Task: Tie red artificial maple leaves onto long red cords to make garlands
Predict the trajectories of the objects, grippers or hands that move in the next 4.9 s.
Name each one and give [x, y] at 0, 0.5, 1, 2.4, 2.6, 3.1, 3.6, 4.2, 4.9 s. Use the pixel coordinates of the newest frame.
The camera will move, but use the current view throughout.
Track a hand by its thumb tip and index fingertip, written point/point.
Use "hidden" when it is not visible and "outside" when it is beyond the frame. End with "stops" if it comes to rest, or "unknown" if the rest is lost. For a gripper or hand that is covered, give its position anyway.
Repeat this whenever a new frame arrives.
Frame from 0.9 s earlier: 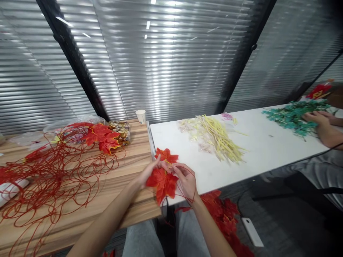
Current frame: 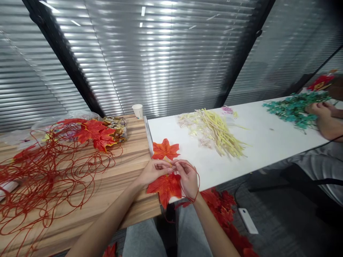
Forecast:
long red cord: [198, 182] [197, 182] [196, 186] [191, 189] [192, 188] [194, 193] [197, 185] [194, 180] [176, 179]
red maple leaf pair: [166, 171] [166, 172] [166, 172] [167, 174] [166, 174] [170, 175] [204, 146] [266, 158] [221, 213]
left hand: [173, 171]/[174, 169] [174, 172]/[175, 170] [174, 173]/[174, 171] [167, 168]/[172, 170] [165, 170]/[170, 170] [167, 169]/[170, 168] [205, 238]/[208, 224] [167, 180]/[169, 175] [160, 173]/[164, 170]
right hand: [178, 164]/[175, 164] [177, 165]/[174, 164] [177, 165]/[174, 164] [168, 170]/[168, 172] [170, 169]/[169, 175] [174, 168]/[174, 177] [210, 144]/[203, 153] [274, 160]/[261, 165] [198, 233]/[194, 229]

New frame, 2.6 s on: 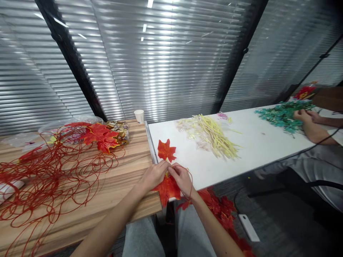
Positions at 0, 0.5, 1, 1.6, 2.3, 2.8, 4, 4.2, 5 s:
long red cord: [191, 186] [192, 189] [195, 180] [192, 176] [176, 175] [162, 183] [185, 182] [188, 183] [196, 182]
red maple leaf pair: [167, 171] [171, 171] [199, 142] [252, 153] [219, 211] hidden hidden hidden hidden
red maple leaf pair: [101, 136] [101, 136] [101, 136] [101, 136] [101, 136] [101, 136] [97, 138] [93, 129] [173, 167]
left hand: [166, 169]/[171, 170] [167, 167]/[170, 167] [203, 231]/[206, 218] [167, 177]/[170, 173] [162, 170]/[165, 167] [144, 189]/[149, 185] [97, 138]/[95, 138] [89, 128]/[92, 128] [158, 148]/[171, 160]
right hand: [170, 168]/[169, 174] [175, 165]/[174, 175] [205, 141]/[200, 151] [259, 155]/[250, 161] [198, 230]/[194, 228] [170, 184]/[167, 187] [173, 172]/[168, 170] [172, 171]/[172, 172] [180, 165]/[177, 165]

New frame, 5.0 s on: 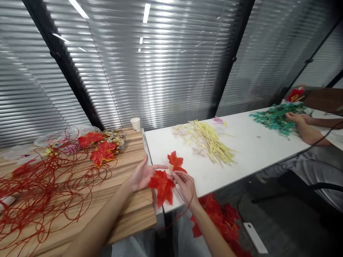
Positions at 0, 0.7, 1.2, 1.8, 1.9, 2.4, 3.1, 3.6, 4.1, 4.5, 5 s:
long red cord: [191, 191] [188, 191] [190, 199] [186, 196] [187, 197] [188, 196] stops
red maple leaf pair: [168, 176] [165, 182] [166, 182] [164, 186] [164, 186] [165, 185] [167, 187] [168, 188] [169, 187] [168, 189] [166, 188]
left hand: [152, 157]/[166, 169] [167, 178]/[170, 174] [168, 179]/[170, 172] [169, 179]/[168, 173] [169, 179]/[169, 173] [168, 179]/[168, 173] [169, 180]/[168, 174] [170, 180]/[170, 176] [170, 180]/[170, 174] [170, 181]/[169, 174] [168, 176]/[170, 175]

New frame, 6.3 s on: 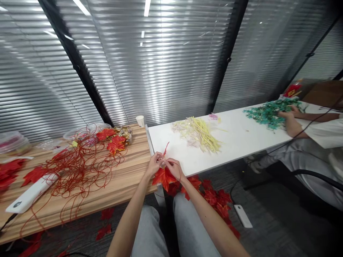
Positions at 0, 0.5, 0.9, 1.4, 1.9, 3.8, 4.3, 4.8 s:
long red cord: [173, 172] [172, 171] [175, 172] [177, 183] [167, 196] hidden hidden [202, 163]
red maple leaf pair: [112, 140] [112, 140] [112, 140] [112, 140] [112, 140] [111, 141] [111, 139] [148, 206]
left hand: [164, 159]/[163, 158] [163, 159]/[162, 158] [164, 157]/[163, 156] [181, 196]/[181, 188] [165, 210]/[169, 205] [109, 136]/[110, 139] [115, 133]/[114, 136] [153, 203]/[157, 204]
right hand: [165, 161]/[164, 166] [166, 163]/[164, 163] [167, 161]/[166, 163] [169, 159]/[168, 162] [172, 164]/[171, 165] unknown

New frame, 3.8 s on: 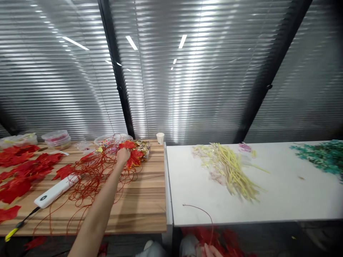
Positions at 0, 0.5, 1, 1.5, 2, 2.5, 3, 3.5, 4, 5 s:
long red cord: hidden hidden [236, 221] outside outside outside outside hidden hidden hidden
red maple leaf pair: [131, 153] [132, 151] outside outside outside outside hidden hidden hidden hidden
left hand: [130, 149]/[131, 151] [136, 147]/[135, 150] outside outside outside outside unknown

